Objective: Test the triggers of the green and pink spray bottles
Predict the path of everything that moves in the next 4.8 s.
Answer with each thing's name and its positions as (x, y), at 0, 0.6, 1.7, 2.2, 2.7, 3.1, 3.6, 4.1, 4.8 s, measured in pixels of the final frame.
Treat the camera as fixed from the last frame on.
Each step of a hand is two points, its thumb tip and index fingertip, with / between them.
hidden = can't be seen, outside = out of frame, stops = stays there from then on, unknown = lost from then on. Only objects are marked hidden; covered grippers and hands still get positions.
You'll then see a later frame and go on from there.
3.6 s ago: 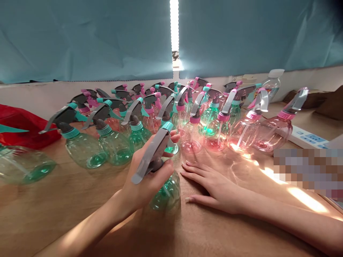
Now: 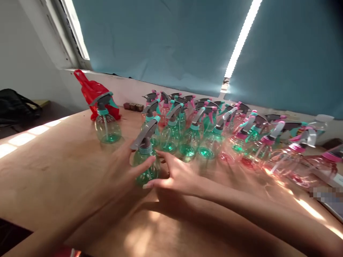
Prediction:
green spray bottle: hidden (125, 131) (129, 121) stops
green spray bottle: (151, 118) (151, 118) (148, 130) (154, 180) (210, 183) (225, 170) (229, 167) (226, 165) (226, 166)
right hand: (149, 185)/(154, 150) (141, 133)/(152, 116) (142, 126)/(146, 121) (153, 182)/(152, 173) (224, 191)/(215, 173) (231, 192)/(222, 170) (229, 191)/(219, 169) unknown

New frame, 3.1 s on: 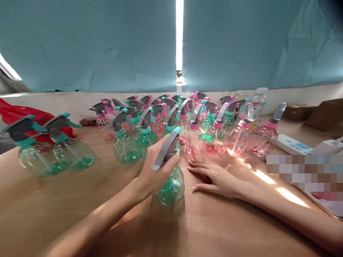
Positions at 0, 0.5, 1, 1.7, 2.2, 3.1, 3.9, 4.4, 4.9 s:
green spray bottle: (169, 177) (172, 166) (172, 160) stops
left hand: (176, 155)/(180, 153) (174, 155)/(177, 153) (175, 155)/(182, 142) (176, 155)/(181, 144) (176, 155)/(181, 143) (174, 153)/(180, 146) (175, 151)/(180, 139) stops

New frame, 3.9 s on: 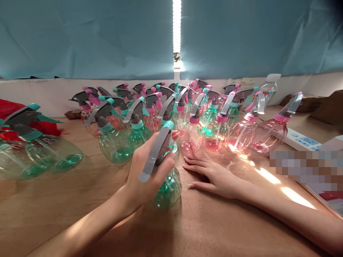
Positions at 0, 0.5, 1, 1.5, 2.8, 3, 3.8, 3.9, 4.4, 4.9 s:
left hand: (171, 153)/(177, 138) (172, 152)/(179, 138) (171, 152)/(179, 138) (172, 152)/(178, 139) (174, 154)/(180, 143) (175, 155)/(181, 144) (174, 155)/(181, 144) (174, 154)/(180, 146) (171, 155)/(178, 144) (170, 159)/(175, 159)

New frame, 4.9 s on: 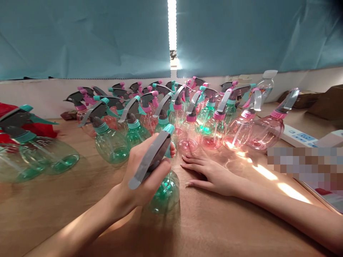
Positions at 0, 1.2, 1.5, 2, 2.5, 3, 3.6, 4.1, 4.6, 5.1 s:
green spray bottle: (162, 180) (164, 178) (165, 177) (164, 177) (164, 178) (165, 183) (166, 184) (150, 187) (68, 200) (62, 165)
left hand: (166, 158)/(171, 158) (170, 153)/(176, 137) (170, 153)/(176, 137) (171, 155)/(177, 140) (171, 155)/(177, 142) (169, 161)/(174, 160) (174, 158)/(177, 151) (166, 175)/(158, 150) (72, 192)/(69, 179) (64, 159)/(58, 145)
right hand: (188, 187)/(180, 166) (188, 187)/(181, 166) (188, 186)/(180, 167) (188, 186)/(180, 167) (188, 187)/(180, 167) (188, 186)/(181, 166) (187, 193)/(179, 169) (151, 227)/(154, 186) (77, 228)/(93, 175) (99, 160)/(115, 136)

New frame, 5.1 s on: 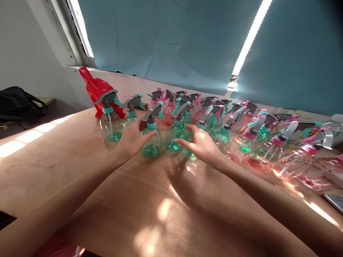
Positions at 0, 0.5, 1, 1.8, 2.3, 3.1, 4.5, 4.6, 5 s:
green spray bottle: (152, 134) (153, 129) (155, 124) stops
green spray bottle: (178, 131) (175, 131) (176, 130) (192, 185) (219, 177) (235, 167) (235, 166) (234, 167) (232, 167)
left hand: (157, 131)/(151, 120) (157, 124)/(155, 115) (150, 135)/(141, 115) (223, 165)/(211, 141) (239, 156)/(234, 143) (252, 148)/(249, 139) (243, 150)/(247, 143) (240, 152)/(247, 146) (240, 152)/(245, 150)
right hand: (176, 139)/(185, 126) (171, 130)/(179, 123) (172, 129)/(177, 129) (195, 184)/(195, 184) (255, 183)/(234, 181) (247, 184)/(228, 179) (239, 203)/(224, 171) stops

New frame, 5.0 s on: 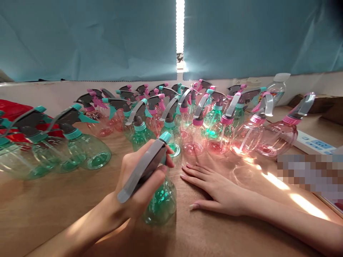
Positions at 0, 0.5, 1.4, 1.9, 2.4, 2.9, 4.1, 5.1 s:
green spray bottle: (158, 188) (161, 183) (161, 183) (160, 183) (159, 185) (160, 181) stops
left hand: (165, 164)/(172, 159) (168, 156)/(172, 143) (169, 158)/(173, 146) (167, 160)/(172, 148) (164, 164)/(166, 161) (168, 158)/(171, 144) (169, 159)/(172, 144) (168, 159)/(172, 148)

